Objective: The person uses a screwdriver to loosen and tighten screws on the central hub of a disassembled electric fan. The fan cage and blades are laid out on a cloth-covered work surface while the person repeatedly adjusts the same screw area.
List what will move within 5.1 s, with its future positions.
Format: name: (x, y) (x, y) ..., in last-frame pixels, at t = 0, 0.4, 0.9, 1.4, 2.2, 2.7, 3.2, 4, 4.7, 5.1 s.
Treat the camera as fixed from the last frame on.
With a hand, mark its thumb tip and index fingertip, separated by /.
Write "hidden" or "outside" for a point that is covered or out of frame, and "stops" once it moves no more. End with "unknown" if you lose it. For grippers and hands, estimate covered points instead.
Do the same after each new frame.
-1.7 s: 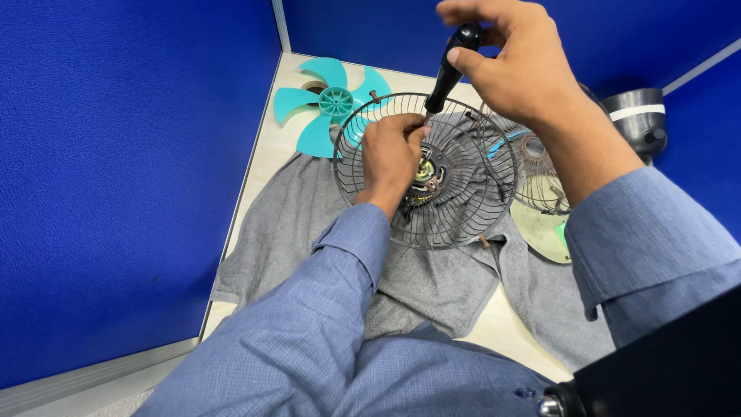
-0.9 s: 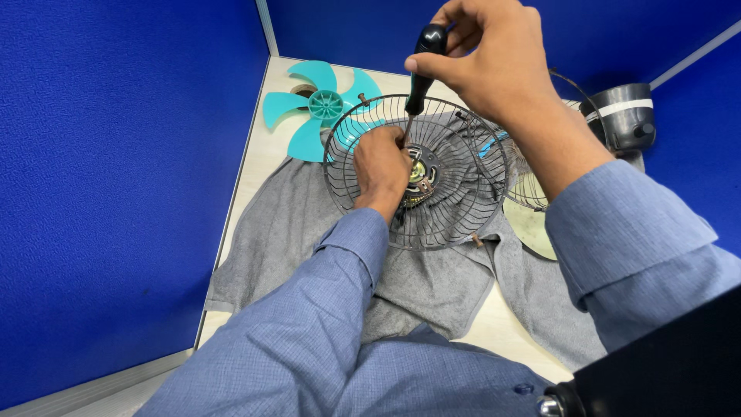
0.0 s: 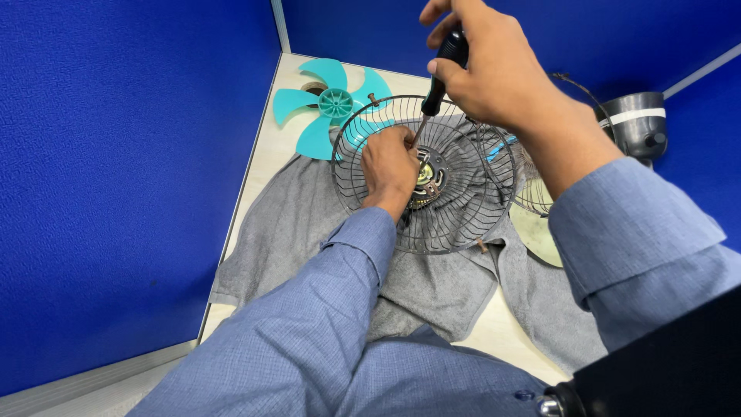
black-handled screwdriver: (435, 95) (424, 92) (419, 89) (417, 92) (426, 98) (428, 103) (428, 102) (434, 109) (418, 98) (410, 95)
right hand: (432, 63)/(433, 15) (418, 71)/(419, 13) (420, 71)/(423, 19) (406, 69)/(424, 17) (416, 61)/(417, 22) (409, 66)/(425, 48) (422, 69)/(429, 42) (438, 80)/(427, 47) (400, 69)/(436, 36) (419, 78)/(427, 29)

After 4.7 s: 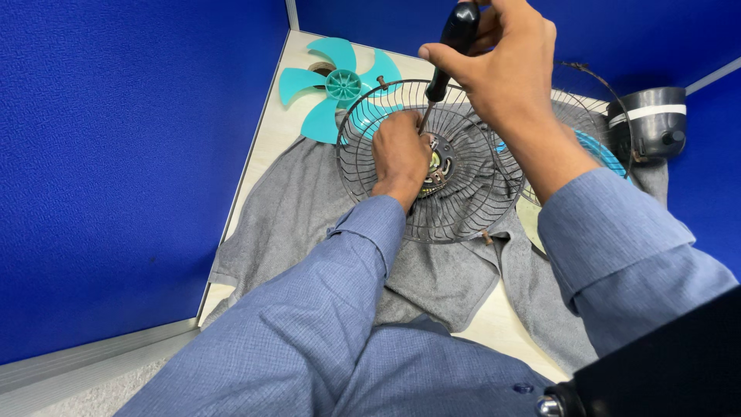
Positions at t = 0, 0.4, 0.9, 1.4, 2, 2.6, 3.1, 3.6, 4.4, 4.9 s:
black-handled screwdriver: (440, 80) (432, 75) (446, 66) (463, 66) (457, 70) (461, 75) (471, 70) (477, 65) (484, 74) (482, 70)
left hand: (428, 137)/(421, 124) (426, 125)/(421, 125) (466, 78)/(446, 56) (472, 84)/(461, 52) (471, 80)/(452, 55) (476, 87)/(460, 60) (480, 88)/(462, 66) (482, 83)/(469, 63) (490, 90)/(485, 68) (489, 89)/(479, 66)
right hand: (423, 48)/(463, 13) (443, 57)/(455, 4) (465, 42)/outside (473, 39)/outside (447, 43)/(461, 3) (455, 45)/(489, 24) (470, 46)/(503, 23) (475, 38)/(513, 3) (488, 42)/(504, 6) (486, 42)/(504, 8)

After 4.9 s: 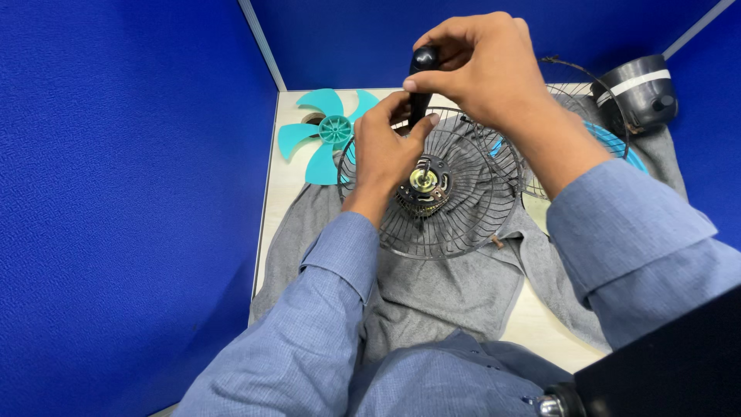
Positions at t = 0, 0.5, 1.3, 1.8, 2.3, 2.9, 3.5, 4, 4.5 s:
black-handled screwdriver: (418, 104) (400, 112) (402, 102) (402, 100) (401, 103) (401, 110) stops
left hand: (431, 118)/(417, 99) (421, 120)/(400, 109) (412, 114)/(388, 90) (412, 115)/(399, 95) (420, 109)/(404, 97) (426, 110)/(400, 97) (425, 111)/(404, 104) (423, 118)/(409, 114) (422, 115)/(405, 108)
right hand: (410, 82)/(419, 49) (388, 90)/(403, 60) (395, 81)/(390, 43) (395, 75)/(398, 39) (400, 80)/(397, 43) (388, 84)/(407, 54) (391, 88)/(413, 63) (388, 89)/(400, 60) (392, 84)/(405, 44)

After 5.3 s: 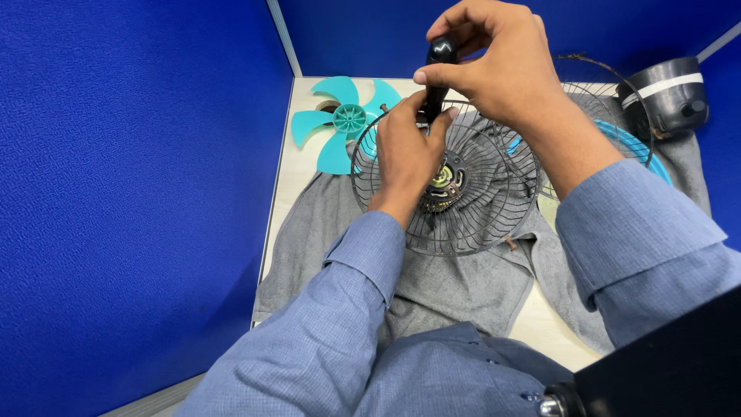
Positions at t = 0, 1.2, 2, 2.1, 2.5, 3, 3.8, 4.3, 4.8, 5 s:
black-handled screwdriver: (434, 98) (426, 103) (432, 108) (428, 112) (428, 113) (428, 118) (425, 104) stops
left hand: (452, 110)/(434, 97) (445, 113)/(430, 110) (428, 166)/(422, 153) (427, 163)/(423, 154) (423, 163)/(422, 154) (420, 162)/(421, 153) (419, 156)/(418, 147) stops
right hand: (420, 73)/(435, 39) (424, 84)/(424, 42) (420, 84)/(425, 50) (413, 88)/(432, 64) (414, 92)/(409, 55) (425, 106)/(410, 73) (412, 71)/(451, 57) (425, 78)/(457, 56) (422, 82)/(417, 30) (409, 82)/(437, 37)

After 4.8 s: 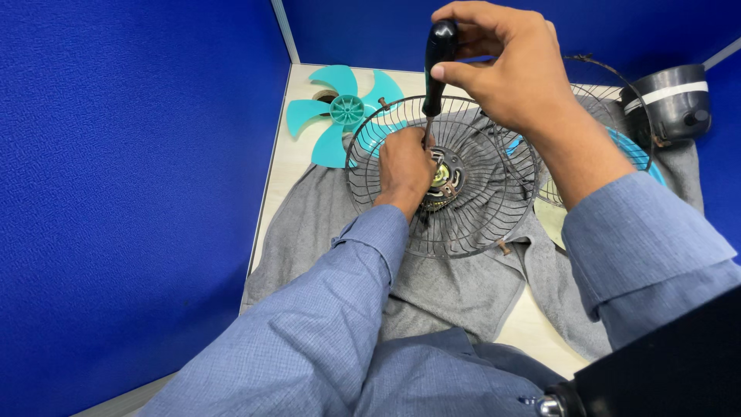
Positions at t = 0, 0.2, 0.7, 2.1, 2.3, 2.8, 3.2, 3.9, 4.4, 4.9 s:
black-handled screwdriver: (433, 95) (436, 98) (440, 96) (436, 102) (438, 103) (437, 100) (438, 96) (443, 96) (449, 92) (444, 87)
left hand: (429, 149)/(428, 144) (427, 147)/(427, 142) (427, 151)/(427, 141) (425, 153)/(429, 140) (427, 151)/(428, 141) (430, 147)/(430, 136) (427, 148)/(429, 138) (440, 128)/(434, 124) (457, 104)/(446, 91) (457, 95)/(445, 79)
right hand: (439, 73)/(437, 21) (427, 72)/(457, 29) (431, 64)/(466, 28) (411, 84)/(419, 43) (434, 84)/(418, 55) (443, 86)/(433, 42) (427, 58)/(463, 45) (454, 83)/(451, 65) (453, 79)/(443, 57) (456, 72)/(442, 52)

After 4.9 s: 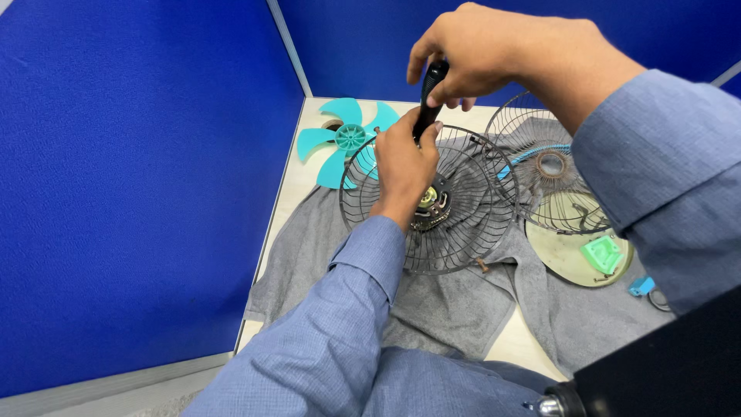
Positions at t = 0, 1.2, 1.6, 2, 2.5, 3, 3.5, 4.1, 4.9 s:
black-handled screwdriver: (426, 115) (421, 114) (425, 117) (420, 122) (416, 122) (423, 119) (420, 123) (420, 125) (421, 129)
left hand: (439, 122)/(427, 108) (435, 129)/(416, 119) (434, 133)/(420, 117) (433, 134)/(418, 118) (434, 129)/(420, 120) (435, 133)/(420, 122) (432, 130)/(421, 120) (420, 168)/(417, 161) (419, 178)/(416, 165)
right hand: (434, 101)/(422, 84) (416, 100)/(438, 84) (417, 103)/(440, 96) (426, 109)/(429, 94) (426, 108)/(424, 90) (432, 110)/(429, 90) (430, 110)/(416, 91) (434, 111)/(417, 90) (396, 114)/(457, 112)

